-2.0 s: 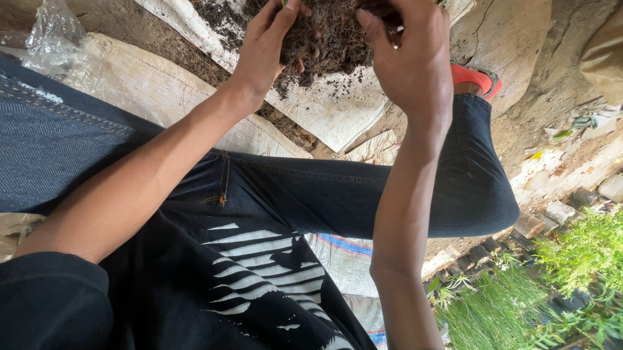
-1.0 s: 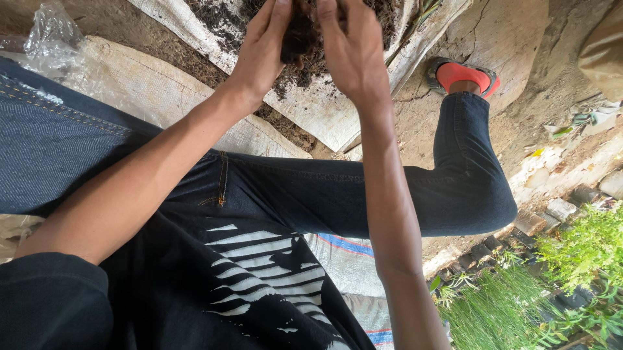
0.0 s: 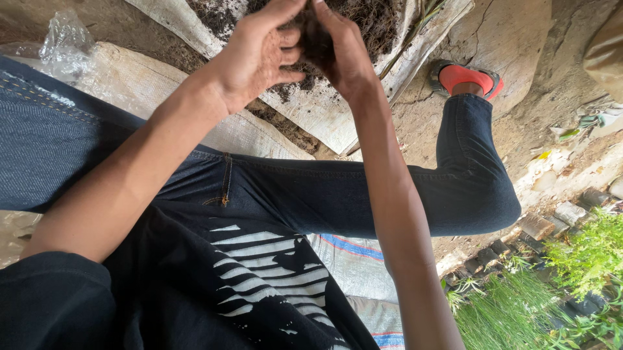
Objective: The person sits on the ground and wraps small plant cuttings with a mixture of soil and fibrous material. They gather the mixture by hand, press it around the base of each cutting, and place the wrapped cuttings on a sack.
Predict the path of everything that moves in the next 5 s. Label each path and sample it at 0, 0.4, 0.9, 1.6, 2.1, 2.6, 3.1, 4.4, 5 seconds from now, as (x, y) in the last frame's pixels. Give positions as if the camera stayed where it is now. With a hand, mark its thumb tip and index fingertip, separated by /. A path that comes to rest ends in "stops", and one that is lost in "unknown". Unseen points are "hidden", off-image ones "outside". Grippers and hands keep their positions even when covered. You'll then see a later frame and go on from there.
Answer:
green and yellow leaf cutting with soil ball: (316, 41) (345, 26) (364, 27) (328, 4) (300, 8) (360, 21) (408, 12) (400, 1) (395, 2)
left hand: (294, 3)/outside outside outside outside outside (290, 21)/outside outside/(307, 15) outside/(308, 30) outside/(306, 31)
right hand: (319, 4)/(301, 23) outside outside/(348, 17) outside outside outside outside/(387, 12) outside/(375, 1) outside

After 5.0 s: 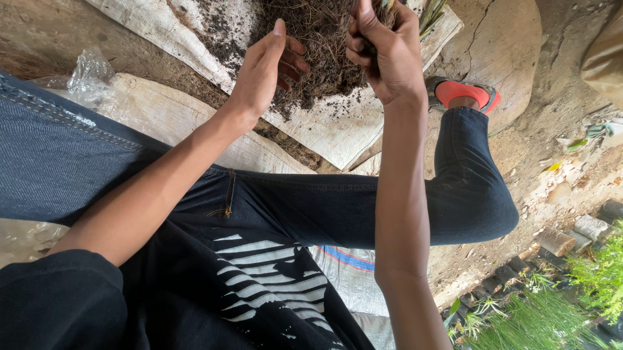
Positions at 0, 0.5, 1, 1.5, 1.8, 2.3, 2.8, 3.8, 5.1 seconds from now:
green and yellow leaf cutting with soil ball: (376, 27) (393, 31) (383, 29) (376, 39) (406, 29) (374, 17) outside (346, 24) (494, 24)
left hand: (274, 31)/(300, 57) (275, 33)/(301, 59) (277, 32)/(301, 58) (278, 32)/(301, 59) (279, 33)/(301, 59) (280, 41)/(307, 70) (274, 55)/(292, 79) outside/(286, 26) (294, 27)/(297, 49)
right hand: (362, 5)/(356, 11) outside/(377, 40) outside/(373, 0) outside/(367, 22) outside/(379, 46) outside/(362, 3) outside/(305, 36) (350, 6)/(340, 18) outside

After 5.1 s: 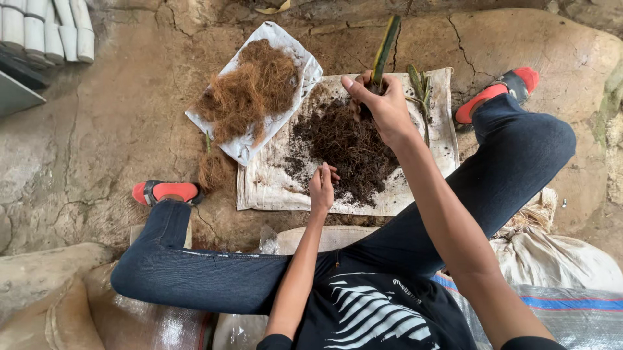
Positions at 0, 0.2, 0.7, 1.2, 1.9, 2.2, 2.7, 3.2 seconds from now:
green and yellow leaf cutting with soil ball: (374, 89) (376, 87) (390, 93) (399, 101) (397, 100) (401, 100) (402, 100) (410, 102)
left hand: (325, 156)/(339, 164) (331, 159)/(341, 167) (344, 166)/(350, 175) (350, 174)/(354, 183) stops
right hand: (344, 86)/(355, 94) (350, 83)/(356, 90) (386, 83)/(374, 85) (385, 91)/(377, 93) (379, 96)/(372, 99) (384, 96)/(375, 96) (390, 96)/(380, 101) (404, 100)/(400, 113)

